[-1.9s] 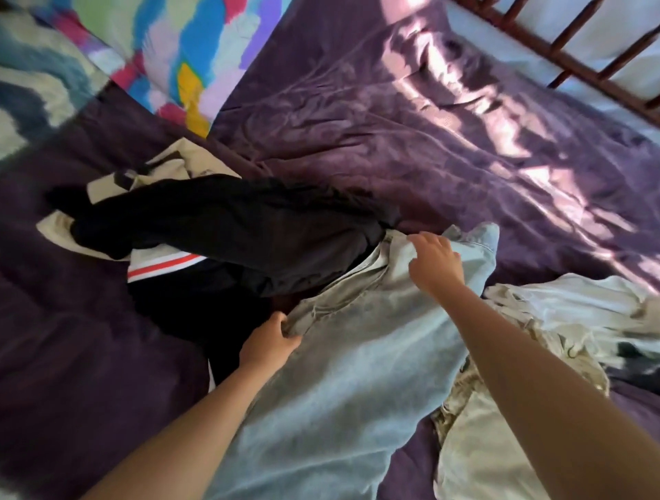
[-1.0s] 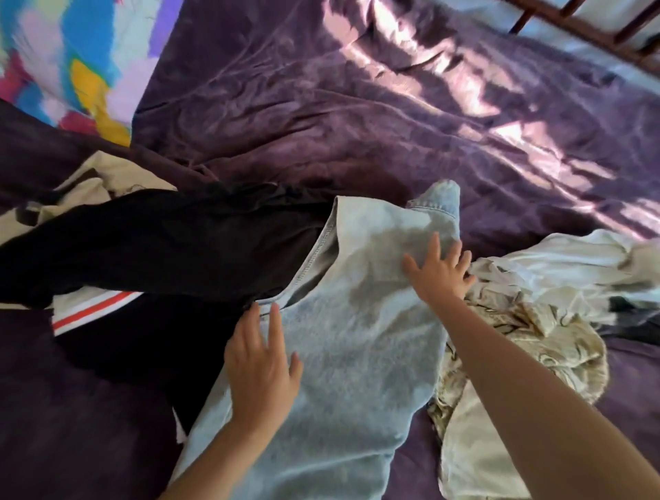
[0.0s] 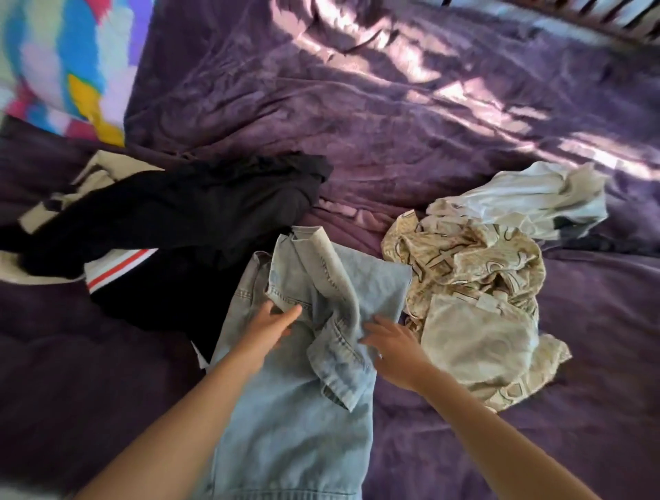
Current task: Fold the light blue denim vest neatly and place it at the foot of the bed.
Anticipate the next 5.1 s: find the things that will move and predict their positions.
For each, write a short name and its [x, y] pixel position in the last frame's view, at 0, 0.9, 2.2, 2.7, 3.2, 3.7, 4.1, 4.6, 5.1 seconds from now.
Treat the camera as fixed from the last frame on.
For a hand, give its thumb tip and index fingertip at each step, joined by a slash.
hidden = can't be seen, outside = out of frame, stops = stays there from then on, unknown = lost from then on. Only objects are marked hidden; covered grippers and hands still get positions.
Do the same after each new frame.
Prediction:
light blue denim vest: [304, 366] [302, 361] [294, 430] [295, 415] [290, 415] [362, 490] outside outside outside
left hand: [299, 304]/[294, 307] [312, 319]/[314, 289] [224, 485]/[195, 437] outside/[255, 499] outside/[246, 452] [264, 463]/[309, 456] outside outside outside
right hand: [372, 351]/[349, 333] [372, 285]/[369, 263] outside outside/[294, 476] outside/[307, 456] outside/[456, 496] outside outside outside

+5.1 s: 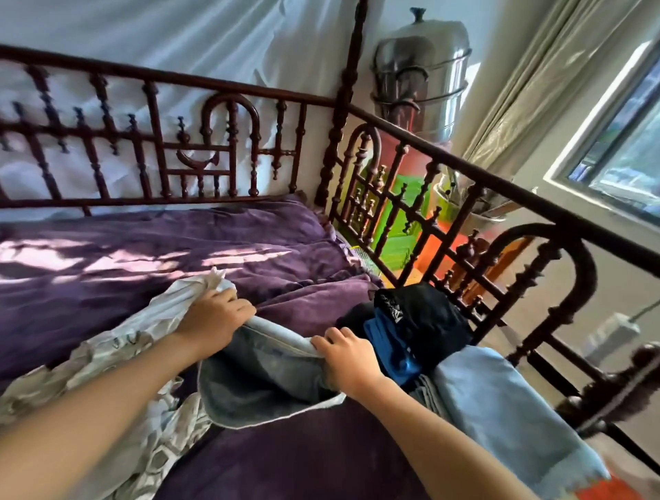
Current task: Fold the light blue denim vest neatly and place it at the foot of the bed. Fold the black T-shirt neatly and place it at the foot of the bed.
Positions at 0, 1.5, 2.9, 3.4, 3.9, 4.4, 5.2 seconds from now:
light blue denim vest: [268, 373] [346, 276] stops
left hand: [217, 322]/[239, 322] [277, 290]/[273, 272] unknown
right hand: [326, 413]/[315, 369] [317, 279]/[314, 271] unknown

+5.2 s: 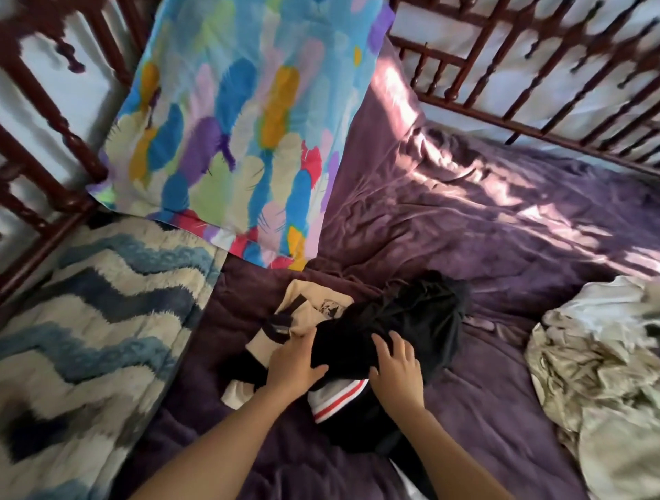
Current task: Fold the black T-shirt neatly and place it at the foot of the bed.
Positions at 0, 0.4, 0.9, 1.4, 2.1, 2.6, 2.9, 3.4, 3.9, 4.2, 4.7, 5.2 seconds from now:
black T-shirt: [397, 325] [403, 338] [408, 380] [413, 463] [453, 486] [594, 481] [604, 461] [538, 466] outside outside outside outside
left hand: [325, 359]/[313, 323] [324, 401]/[330, 377] outside/[335, 486] outside outside unknown
right hand: [370, 400]/[373, 355] [353, 380]/[340, 348] outside outside outside unknown

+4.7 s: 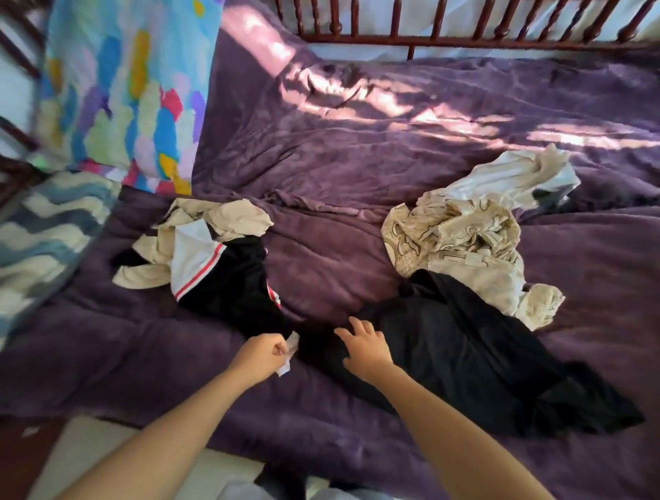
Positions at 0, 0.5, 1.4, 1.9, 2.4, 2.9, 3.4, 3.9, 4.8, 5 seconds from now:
black T-shirt: [459, 356] [468, 349] [352, 4] [316, 257] [304, 274] [300, 291] [310, 290] [313, 264] [275, 87] [315, 238]
left hand: [280, 354]/[286, 358] [317, 359]/[315, 331] outside [253, 315]/[270, 307] [245, 379]/[273, 354] [250, 398]/[280, 378] [247, 366]/[265, 323] [256, 334]/[253, 319] outside outside
right hand: [348, 355]/[337, 322] [396, 368]/[395, 362] outside [374, 334]/[371, 328] [314, 367]/[311, 326] [339, 406]/[330, 379] [377, 419]/[348, 380] [460, 380]/[437, 333] outside outside

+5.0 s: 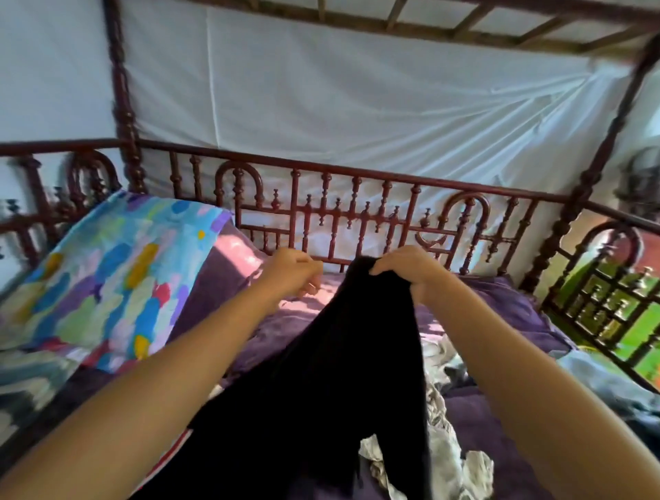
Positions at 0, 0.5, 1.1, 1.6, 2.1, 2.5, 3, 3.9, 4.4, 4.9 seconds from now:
black T-shirt: [330, 397] [313, 426] [259, 379] [232, 370] [254, 328] [333, 238] [310, 307] [289, 436] [286, 436] [298, 486]
left hand: [319, 266]/[320, 276] [318, 305]/[320, 310] [248, 262]/[262, 267] [209, 241]/[228, 247] [178, 161]/[181, 168] [179, 15]/[176, 23] [221, 95]/[212, 111] outside outside outside
right hand: [370, 273]/[373, 271] [308, 345]/[301, 316] [283, 407]/[274, 355] [271, 389]/[266, 372] [380, 196]/[385, 210] [494, 89]/[510, 124] [464, 151]/[462, 176] outside/[384, 496] outside outside

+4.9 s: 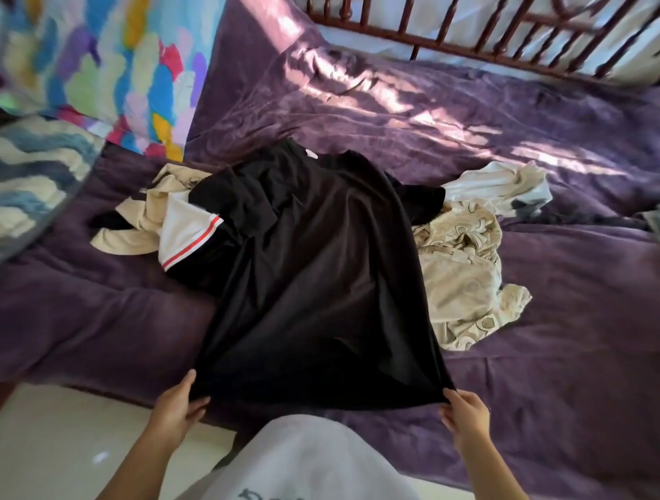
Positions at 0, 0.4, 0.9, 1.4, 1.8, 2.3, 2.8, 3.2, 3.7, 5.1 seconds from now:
black T-shirt: [325, 283] [319, 286] [317, 275] [323, 282] [317, 304] [321, 311] [311, 303] [306, 280] [307, 268] [315, 288]
left hand: [193, 371]/[197, 375] [196, 396]/[183, 410] [197, 391]/[192, 373] [165, 392]/[166, 386] unknown
right hand: [444, 394]/[449, 397] [438, 399]/[435, 403] [395, 375]/[393, 352] [482, 397]/[479, 381] [478, 452]/[464, 429] [423, 406]/[423, 399] [349, 345]/[351, 339] [291, 275]/[300, 268] [255, 259]/[265, 256] [337, 307]/[342, 305]

